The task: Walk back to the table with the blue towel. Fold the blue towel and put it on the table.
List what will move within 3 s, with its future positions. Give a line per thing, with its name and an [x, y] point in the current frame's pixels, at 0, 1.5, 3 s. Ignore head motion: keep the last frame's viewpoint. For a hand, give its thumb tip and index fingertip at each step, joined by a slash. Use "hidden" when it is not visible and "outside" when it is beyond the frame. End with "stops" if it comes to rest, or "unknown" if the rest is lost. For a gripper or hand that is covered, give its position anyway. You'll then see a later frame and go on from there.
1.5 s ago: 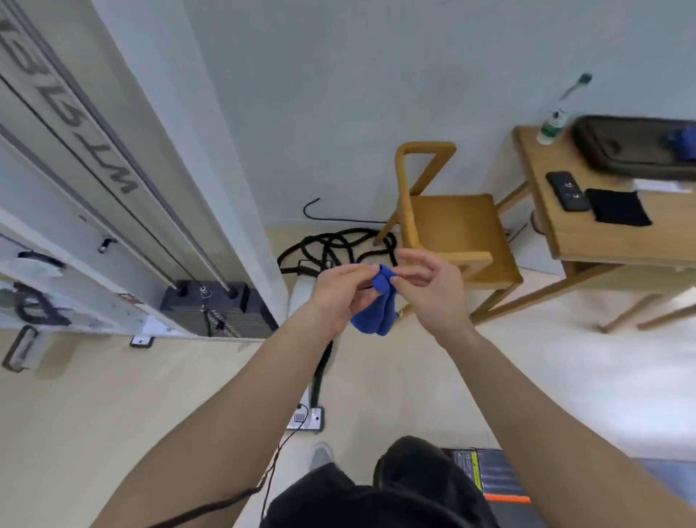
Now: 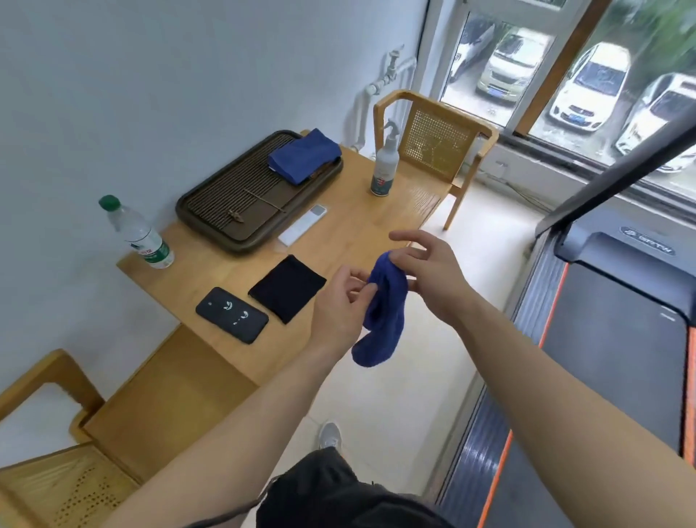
small blue towel: [383, 310] [342, 175] [324, 244]
left hand: [371, 285]/[368, 283] [306, 188]/[307, 175] [337, 261]/[323, 253]
right hand: [393, 258]/[389, 240] [340, 139]/[332, 133] [345, 249]/[333, 237]

